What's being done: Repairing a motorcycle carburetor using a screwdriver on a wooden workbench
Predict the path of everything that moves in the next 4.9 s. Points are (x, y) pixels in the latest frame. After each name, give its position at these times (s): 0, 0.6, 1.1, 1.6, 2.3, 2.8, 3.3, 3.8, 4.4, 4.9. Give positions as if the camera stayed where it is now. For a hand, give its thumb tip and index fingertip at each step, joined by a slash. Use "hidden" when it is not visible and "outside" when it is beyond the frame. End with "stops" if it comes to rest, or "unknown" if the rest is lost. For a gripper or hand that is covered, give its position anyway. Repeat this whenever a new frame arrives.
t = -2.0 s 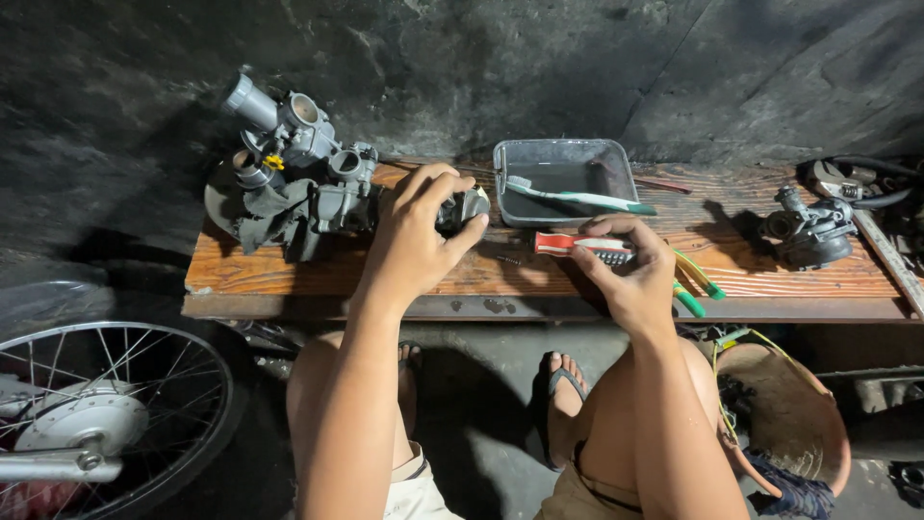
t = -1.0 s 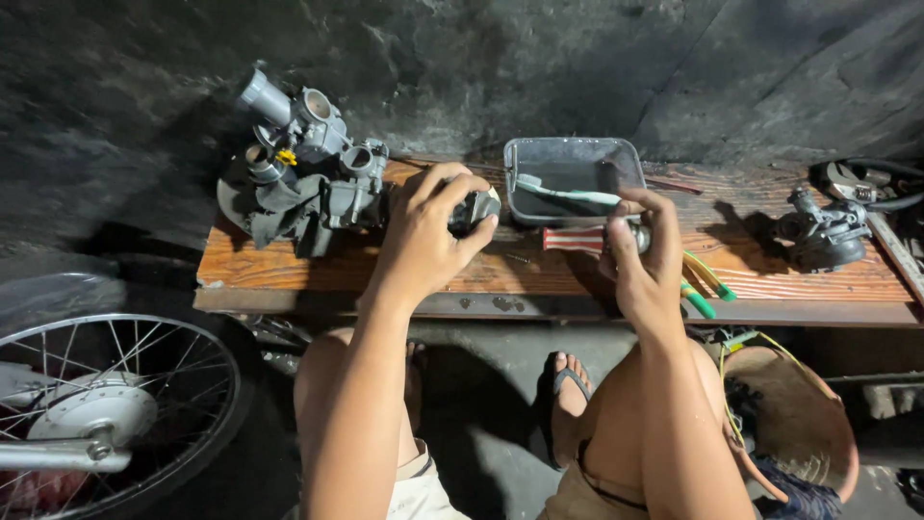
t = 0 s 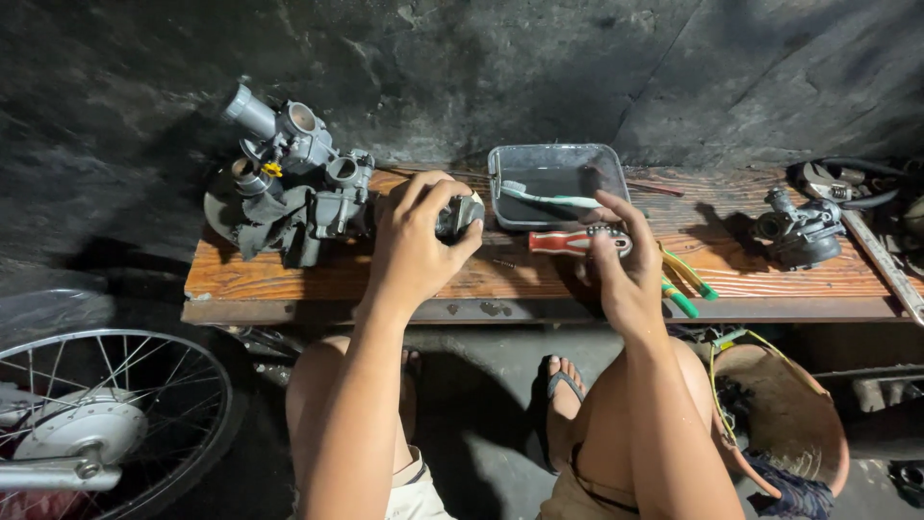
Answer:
right hand: (590, 237)/(602, 194) (578, 250)/(603, 201) (586, 250)/(608, 202) (588, 243)/(610, 201) (587, 239)/(601, 209) (569, 257)/(612, 203) (602, 238)/(610, 204) (584, 252)/(614, 203) (579, 258)/(613, 199) (596, 240)/(611, 201)

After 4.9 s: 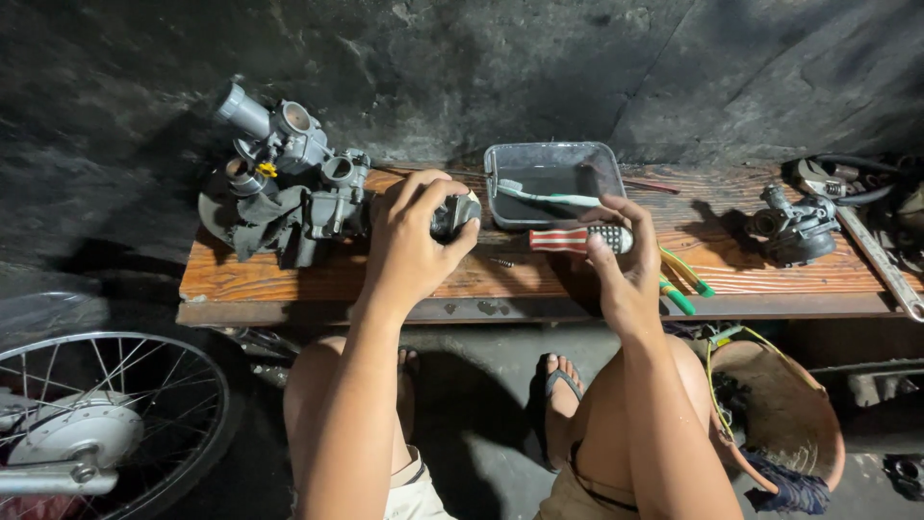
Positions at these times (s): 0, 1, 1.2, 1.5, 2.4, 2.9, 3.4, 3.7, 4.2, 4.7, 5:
round dark metal carburetor cap: (466, 212) (468, 213) (466, 213) (464, 211) (466, 212) (466, 213) (465, 213) (463, 212) (463, 215) (475, 220) (519, 229)
right hand: (593, 238)/(608, 199) (594, 244)/(613, 202) (584, 254)/(612, 204) (576, 255)/(608, 204) (568, 256)/(591, 235) (565, 257)/(566, 246) (483, 256)/(485, 244) (481, 254)/(486, 245) (469, 255)/(482, 206) (478, 253)/(487, 208) (517, 252)/(533, 208)

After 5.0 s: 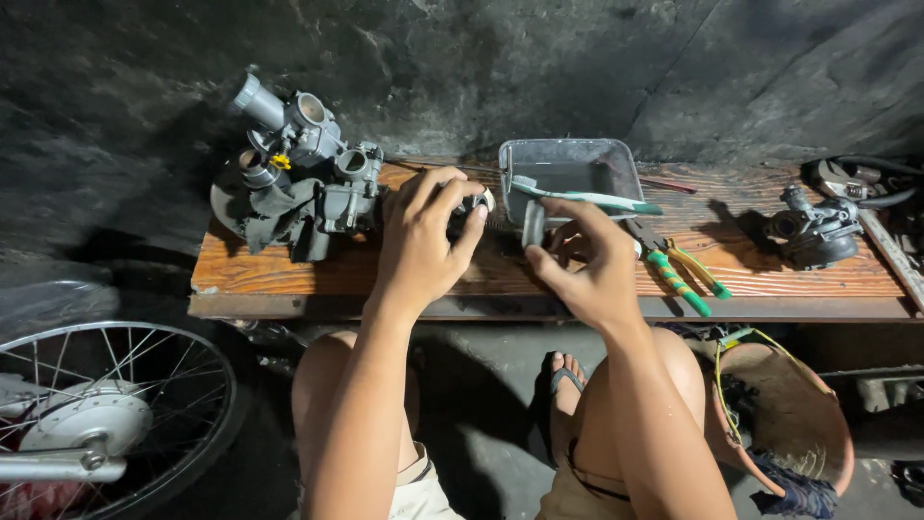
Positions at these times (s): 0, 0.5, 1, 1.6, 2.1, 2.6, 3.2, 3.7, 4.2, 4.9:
gray metal carburetor body: (450, 215) (452, 217) (454, 218) (455, 218) (450, 216) (448, 217) (453, 215) (450, 218) (445, 222) (440, 234)
round dark metal carburetor cap: (536, 225) (592, 170) (567, 182) stops
long metal coil spring: hidden (497, 223) (494, 220) (537, 171) (484, 150) stops
black diaphragm slide with needle: hidden hidden hidden hidden hidden hidden (485, 226) (549, 191) (586, 175) (566, 174)
left hand: (480, 206)/(480, 193) (467, 199)/(479, 194) (468, 198)/(480, 195) (469, 198)/(479, 195) (466, 200)/(476, 194) (466, 201)/(475, 192) (467, 198)/(478, 193) (460, 194)/(472, 190) (456, 217)/(469, 201) (474, 252)/(477, 231)
right hand: (532, 248)/(549, 204) (575, 189)/(596, 148) (526, 230)/(528, 208) (561, 190)/(566, 178) (511, 152)/(507, 146) (531, 169)/(533, 160) (469, 242)/(467, 221) (543, 198)/(546, 200) (571, 183)/(587, 185) (548, 186)/(586, 148)

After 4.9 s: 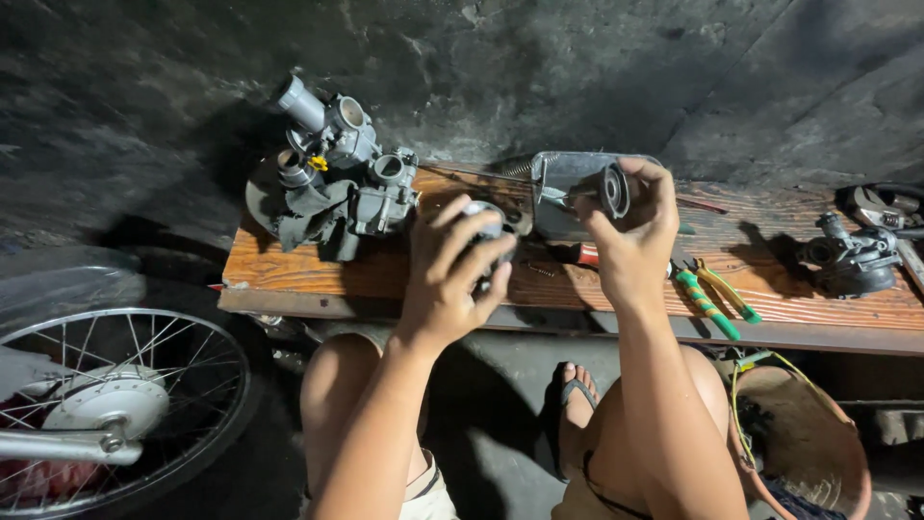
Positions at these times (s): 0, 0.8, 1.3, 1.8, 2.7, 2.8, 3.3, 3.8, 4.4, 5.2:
screwdriver with stars-and-stripes handle: (591, 256) (591, 256) (591, 256) (591, 256) (611, 261) (614, 263) (630, 248) (628, 250) (641, 254) (635, 257)
gray metal carburetor body: (476, 246) (481, 268) (485, 268) (495, 258) (496, 249) (495, 248) (490, 245) (494, 239) (510, 247) (502, 241)
black diaphragm slide with needle: (603, 192) (473, 204) (476, 193) stops
left hand: (509, 265)/(514, 245) (512, 294)/(514, 281) (519, 286)/(495, 243) (527, 276)/(498, 223) (520, 272)/(503, 220) (521, 275)/(487, 213) (513, 274)/(486, 231) (493, 279)/(505, 217) (498, 260)/(540, 199) (521, 277)/(526, 200)
right hand: (583, 202)/(625, 166) (478, 205)/(469, 191) (523, 210)/(520, 185) (515, 284)/(534, 234) (624, 282)/(637, 251) (623, 283)/(634, 250) (636, 273)/(644, 235) (627, 265)/(643, 233) (636, 266)/(645, 237) (633, 270)/(644, 242)

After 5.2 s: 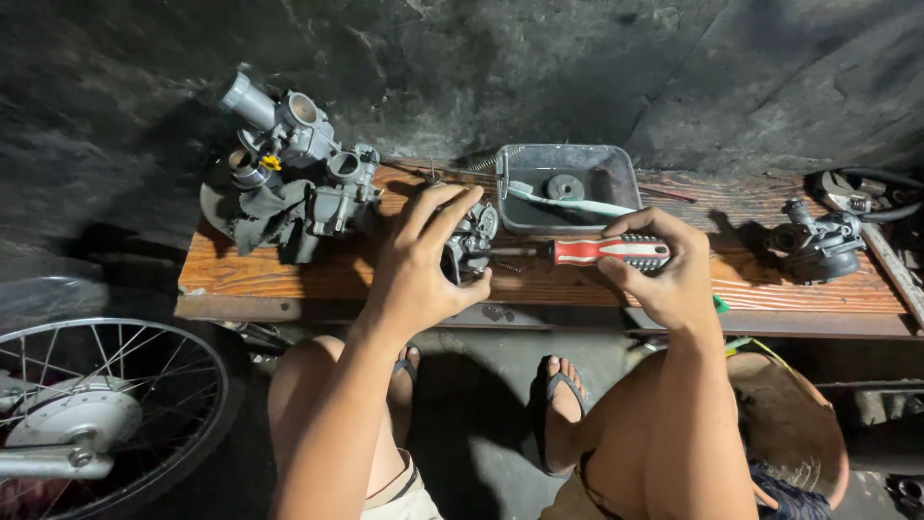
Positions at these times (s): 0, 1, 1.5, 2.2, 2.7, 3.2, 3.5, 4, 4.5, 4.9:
screwdriver with stars-and-stripes handle: (585, 251) (565, 249) (562, 247) (560, 254) (560, 247) (562, 253) (560, 241) (560, 249) stops
left hand: (483, 273)/(483, 194) (489, 255)/(475, 192) (487, 253)/(465, 195) (486, 253)/(464, 202) (482, 259)/(467, 199) (484, 256)/(469, 200) stops
right hand: (598, 262)/(609, 234) (582, 262)/(594, 234) (576, 253)/(597, 227) (595, 275)/(597, 248) (578, 264)/(629, 192) (616, 238)/(617, 219) (596, 246)/(623, 214) (607, 258)/(602, 230) (618, 254)/(630, 205) (611, 254)/(629, 211)

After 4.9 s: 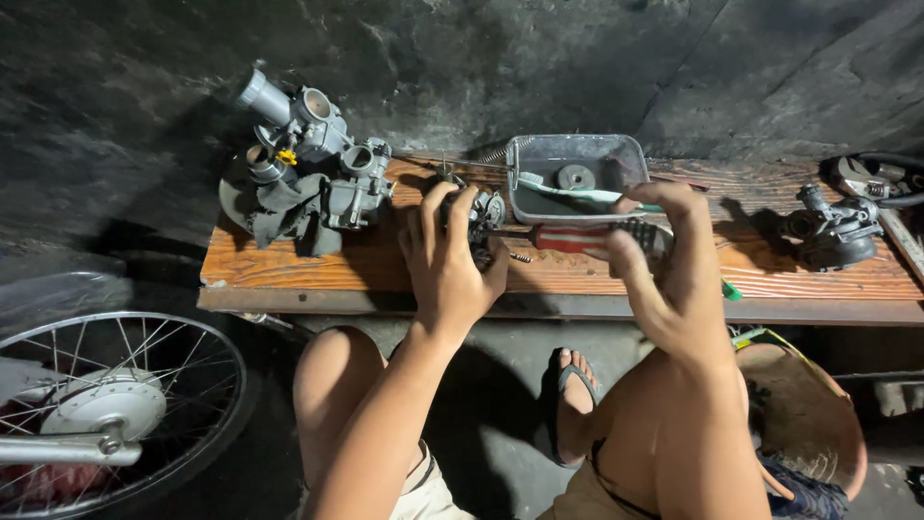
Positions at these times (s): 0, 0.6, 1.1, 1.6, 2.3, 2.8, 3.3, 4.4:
right hand: (618, 240)/(636, 197) (605, 260)/(635, 215) (598, 271)/(621, 207) (615, 241)/(622, 210) (599, 256)/(632, 197) (625, 245)/(625, 218) (619, 253)/(624, 229) (598, 265)/(610, 230)

